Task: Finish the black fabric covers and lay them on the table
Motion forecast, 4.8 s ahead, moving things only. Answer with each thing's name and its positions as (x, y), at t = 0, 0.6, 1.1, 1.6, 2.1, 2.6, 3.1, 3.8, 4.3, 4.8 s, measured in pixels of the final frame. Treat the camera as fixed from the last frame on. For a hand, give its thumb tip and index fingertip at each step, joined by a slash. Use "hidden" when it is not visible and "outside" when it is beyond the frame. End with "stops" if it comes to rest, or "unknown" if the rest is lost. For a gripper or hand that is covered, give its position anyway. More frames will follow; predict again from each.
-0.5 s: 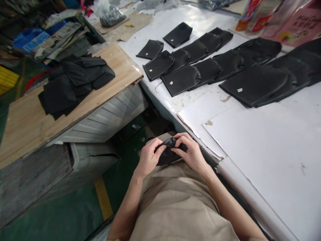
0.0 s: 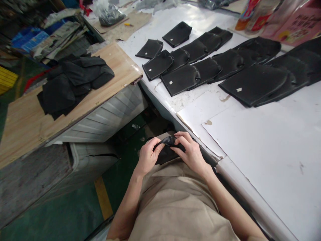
black fabric cover: (168, 150) (169, 152) (168, 154) (168, 154) (169, 155) (174, 156) (175, 157) (173, 156) stops
left hand: (163, 143)/(162, 148) (165, 144)/(164, 149) (169, 142)/(167, 149) (171, 144)/(168, 148) (170, 146)/(169, 148) (172, 148)/(171, 151) (173, 149)/(171, 152) (171, 147)/(170, 152) (176, 151)/(171, 153) (177, 154)/(171, 156)
right hand: (173, 147)/(175, 147) (177, 145)/(176, 147) (170, 152)/(173, 152) (170, 152)/(173, 154) (171, 149)/(174, 149) (175, 147)/(175, 142) (175, 148)/(176, 143) (176, 152)/(177, 153) (177, 147)/(178, 148) (177, 147)/(178, 148)

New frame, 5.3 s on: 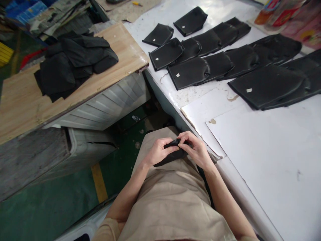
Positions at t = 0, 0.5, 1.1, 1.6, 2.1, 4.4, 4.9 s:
black fabric cover: (173, 152) (175, 153) (174, 151) (172, 151) (168, 151) (39, 7) hidden
left hand: (180, 147)/(172, 151) (178, 145)/(171, 153) (178, 154)/(172, 153) (178, 147)/(170, 151) (169, 145)/(167, 148) (94, 81)/(97, 87) (177, 142)/(176, 143)
right hand: (179, 144)/(181, 145) (180, 142)/(182, 145) (181, 143)/(183, 146) (177, 145)/(177, 148) (176, 148)/(179, 148) (220, 127)/(217, 131) unknown

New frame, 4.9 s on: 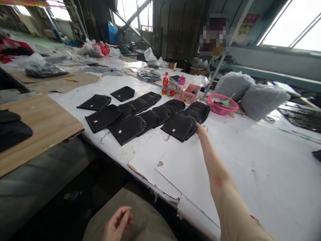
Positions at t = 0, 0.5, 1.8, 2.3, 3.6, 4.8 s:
black fabric cover: (178, 126) hidden (136, 175) outside (106, 234) outside
overlapping stack of black fabric covers: hidden hidden (184, 155) (172, 156) stops

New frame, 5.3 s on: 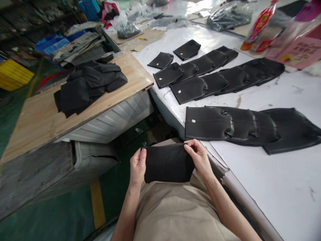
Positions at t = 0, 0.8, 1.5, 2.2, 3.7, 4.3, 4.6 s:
black fabric cover: (168, 163) (168, 163) (176, 163) (176, 162) (180, 164) stops
left hand: (145, 150)/(147, 156) (144, 149)/(147, 154) (175, 156)/(173, 156) (173, 150)/(174, 157) (180, 155)/(178, 160) stops
right hand: (185, 145)/(188, 149) (186, 145)/(189, 150) (177, 151)/(182, 154) (177, 157)/(182, 157) (183, 155)/(184, 151) (183, 162)/(184, 159) (184, 154)/(185, 156)

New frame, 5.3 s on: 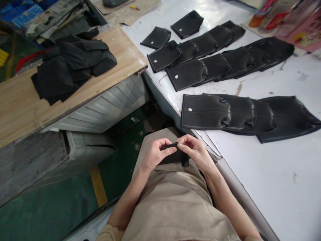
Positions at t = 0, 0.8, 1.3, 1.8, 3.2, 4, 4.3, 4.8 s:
black fabric cover: (173, 154) (171, 154) (164, 149) (164, 148) (165, 146) (167, 151) stops
left hand: (177, 148)/(173, 149) (174, 145)/(166, 151) (155, 137)/(151, 146) (154, 136)/(151, 146) (146, 138)/(146, 144) (169, 144)/(165, 149) (169, 141)/(167, 148) (170, 144)/(169, 149)
right hand: (178, 144)/(180, 146) (174, 145)/(178, 147) (181, 142)/(183, 149) (180, 140)/(184, 146) (181, 139)/(185, 143) (171, 149)/(176, 147) stops

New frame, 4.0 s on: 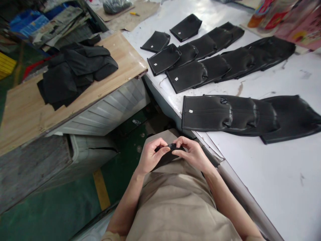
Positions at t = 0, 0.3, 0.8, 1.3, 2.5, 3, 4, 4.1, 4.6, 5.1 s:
black fabric cover: (169, 154) (167, 156) (169, 156) (175, 155) stops
left hand: (170, 146)/(166, 152) (170, 144)/(169, 151) (172, 147)/(170, 151) (174, 149)/(172, 154) (175, 149)/(174, 154) (177, 159)/(176, 154) (176, 155)/(175, 153) stops
right hand: (172, 152)/(178, 150) (171, 152)/(175, 151) (173, 151)/(176, 150) (176, 149)/(178, 145) (177, 158)/(181, 152) (179, 157)/(185, 156) (178, 154)/(184, 150) (178, 154)/(183, 149) (177, 151)/(179, 149) (180, 153)/(182, 154)

